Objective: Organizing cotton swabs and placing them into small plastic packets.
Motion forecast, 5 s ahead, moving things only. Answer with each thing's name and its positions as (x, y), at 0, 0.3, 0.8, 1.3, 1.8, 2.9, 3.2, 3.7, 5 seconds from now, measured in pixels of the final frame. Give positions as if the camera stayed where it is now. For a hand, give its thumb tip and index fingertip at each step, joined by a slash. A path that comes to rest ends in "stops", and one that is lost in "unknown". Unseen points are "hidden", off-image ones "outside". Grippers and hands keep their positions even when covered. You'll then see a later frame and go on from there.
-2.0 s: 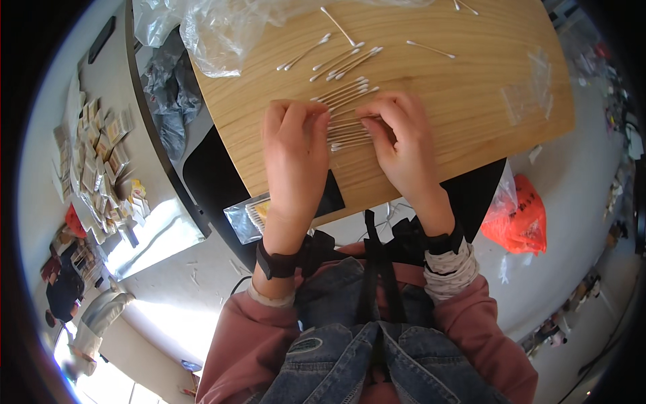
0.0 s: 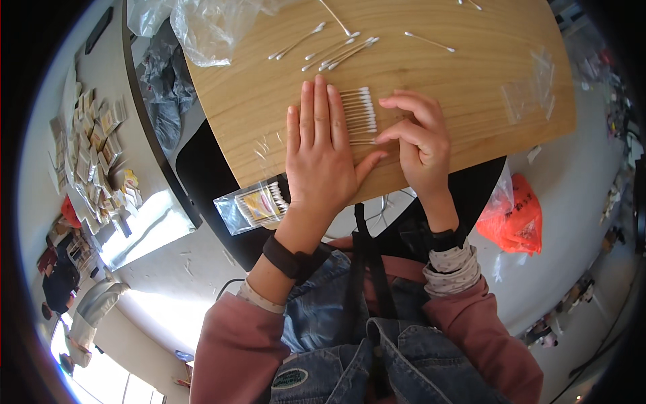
single cotton swab: hidden hidden hidden hidden hidden (355, 93) (353, 66) stops
right hand: (401, 126)/(386, 135) (402, 124)/(385, 129) (402, 119)/(382, 119) (401, 114)/(379, 112) (396, 114)/(379, 105) (383, 92)/(380, 87) (384, 67)/(384, 59) (373, 104)/(381, 71) (379, 101)/(383, 73)

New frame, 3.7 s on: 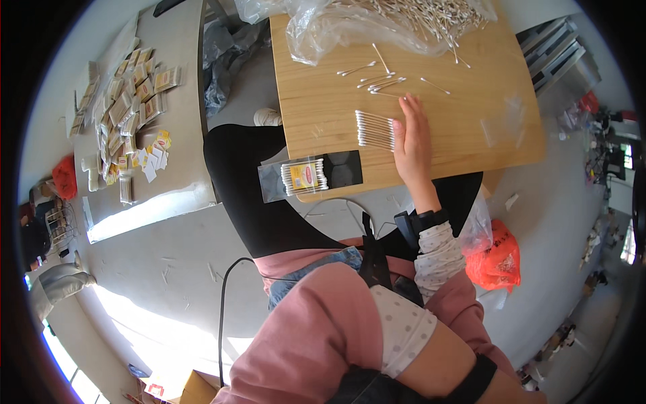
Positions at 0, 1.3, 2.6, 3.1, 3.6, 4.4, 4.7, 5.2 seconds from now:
row of aligned cotton swabs: (376, 131) (376, 131) (371, 133) (374, 132) (368, 139) (381, 136) (387, 141) (379, 144)
right hand: (393, 120)/(401, 98) (397, 119)/(403, 99) (383, 133)/(400, 103) (393, 131)/(405, 106) (380, 131)/(375, 122) unknown

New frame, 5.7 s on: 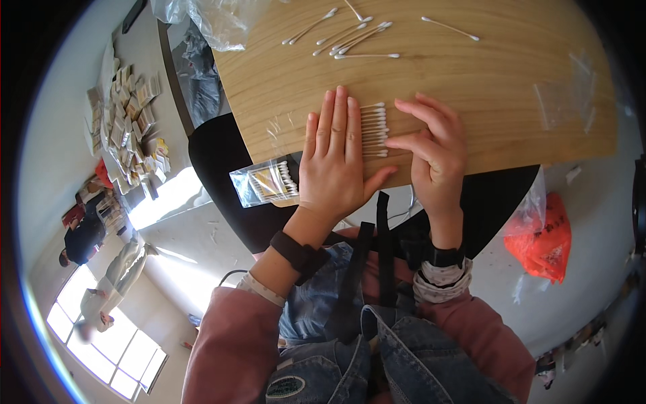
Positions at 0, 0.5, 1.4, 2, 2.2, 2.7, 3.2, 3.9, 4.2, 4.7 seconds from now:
row of aligned cotton swabs: (368, 130) (369, 131) (370, 130) (367, 132) (361, 138) (343, 137) (342, 133) (346, 135) (336, 150) (318, 159)
small swab packet with yellow label: (266, 182) (266, 182) (266, 182) (266, 182) (266, 182) (266, 182) (266, 182) (266, 182) (266, 182) (282, 175)
left hand: (395, 167)/(349, 100) (394, 165)/(350, 98) (397, 164)/(353, 97) (393, 162)/(350, 100) (376, 163)/(331, 101) (305, 131)/(311, 85) (294, 124)/(310, 82) (262, 145)/(262, 104) (272, 187)/(246, 149) (259, 131)/(260, 147)
right hand: (418, 138)/(394, 140) (416, 133)/(393, 134) (414, 126)/(394, 117) (412, 117)/(395, 100) (401, 104)/(404, 74) (348, 94)/(348, 52) (343, 94)/(344, 53) (353, 97)/(344, 57) (350, 107)/(329, 66) (332, 114)/(313, 77)

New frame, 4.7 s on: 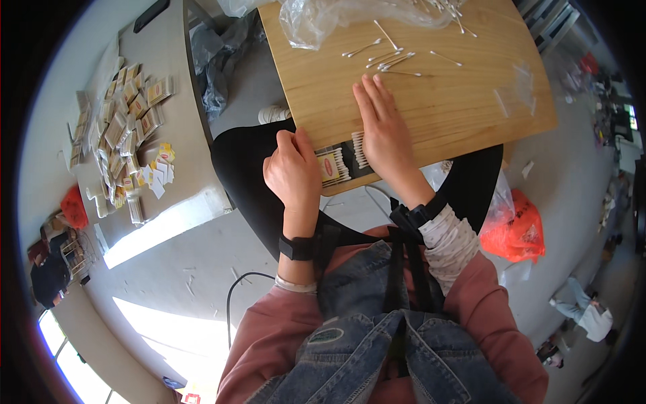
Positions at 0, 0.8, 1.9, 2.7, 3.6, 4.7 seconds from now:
row of aligned cotton swabs: (361, 149) (352, 153) (353, 155) (345, 162) (341, 161) (337, 162)
left hand: (300, 130)/(297, 146) (330, 136)/(293, 114) (298, 134)/(305, 159) (300, 134)/(306, 159) (301, 133)/(306, 157) (328, 177)/(311, 140)
right hand: (367, 117)/(359, 84) (357, 120)/(351, 87) (359, 122)/(349, 88) (347, 126)/(335, 96) (348, 132)/(328, 102) (380, 126)/(363, 97)

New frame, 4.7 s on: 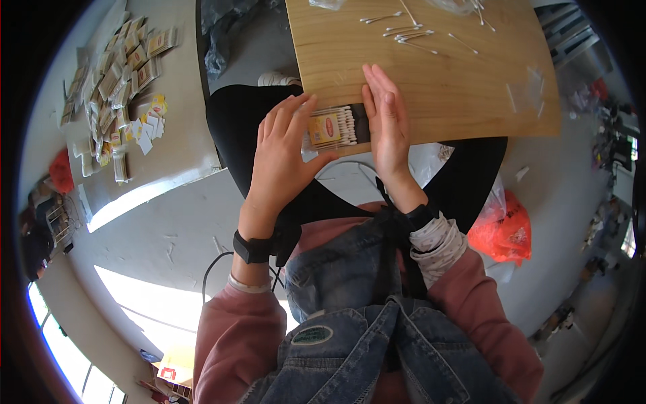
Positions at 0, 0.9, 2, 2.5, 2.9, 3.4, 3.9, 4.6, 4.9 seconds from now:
small bunch of cotton swabs: (409, 33) (409, 33) (390, 46) (404, 51) (403, 62) (406, 66) (409, 61) stops
handful of cotton swabs: hidden hidden hidden hidden hidden outside (436, 22) (422, 32) (422, 32)
pair of cotton swabs: (381, 17) (381, 17) (349, 21) hidden hidden hidden hidden hidden hidden
left hand: (329, 140)/(316, 99) (328, 151)/(326, 107) (333, 35)/(336, 31) (410, 74)/(400, 34) (405, 83)/(396, 45) (405, 86)/(398, 47) (411, 81)/(399, 38) (412, 74)/(400, 25) (407, 75)/(399, 33)
right hand: (393, 93)/(377, 64) (372, 98)/(363, 69) (400, 47)/(404, 45) (443, 51)/(445, 43) outside outside (442, 29)/(440, 16) (455, 41)/(445, 21) (453, 58)/(447, 46)

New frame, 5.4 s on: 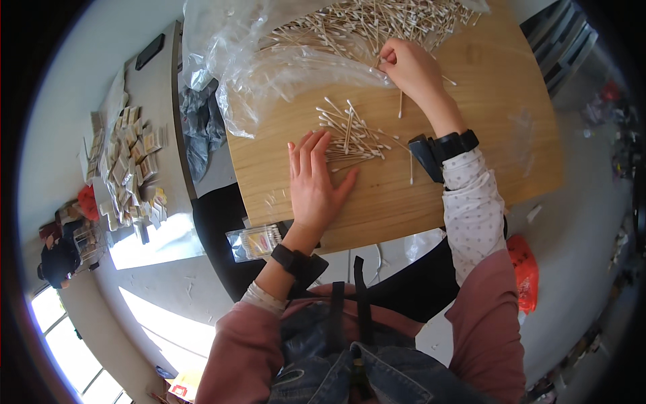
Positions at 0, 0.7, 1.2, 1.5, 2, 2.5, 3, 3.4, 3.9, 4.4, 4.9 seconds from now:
small bunch of cotton swabs: (353, 155) (343, 160) (355, 155) (359, 164) (352, 150) (352, 170) (348, 161) (348, 176) (346, 178) (346, 178) (338, 177)
handful of cotton swabs: (349, 126) (349, 126) (350, 116) (382, 104) (392, 111) stops
left hand: (351, 168)/(328, 132) (339, 179)/(314, 142) (345, 171)/(346, 152) (339, 178)/(345, 164) (382, 182)/(345, 130) (384, 207)/(346, 151) (374, 195)/(332, 142) (354, 185)/(333, 153) (345, 162)/(342, 157) (303, 151)/(298, 144) (301, 169)/(302, 161)
right hand: (386, 56)/(384, 50) (511, 214)/(516, 198) (372, 141)/(364, 133) (408, 127)/(401, 119) (403, 158)/(396, 142) (396, 160)/(387, 146) (388, 160)/(382, 155) (390, 164)/(382, 159) (387, 165)/(379, 160) (370, 170)/(371, 165) (374, 166)/(372, 163)

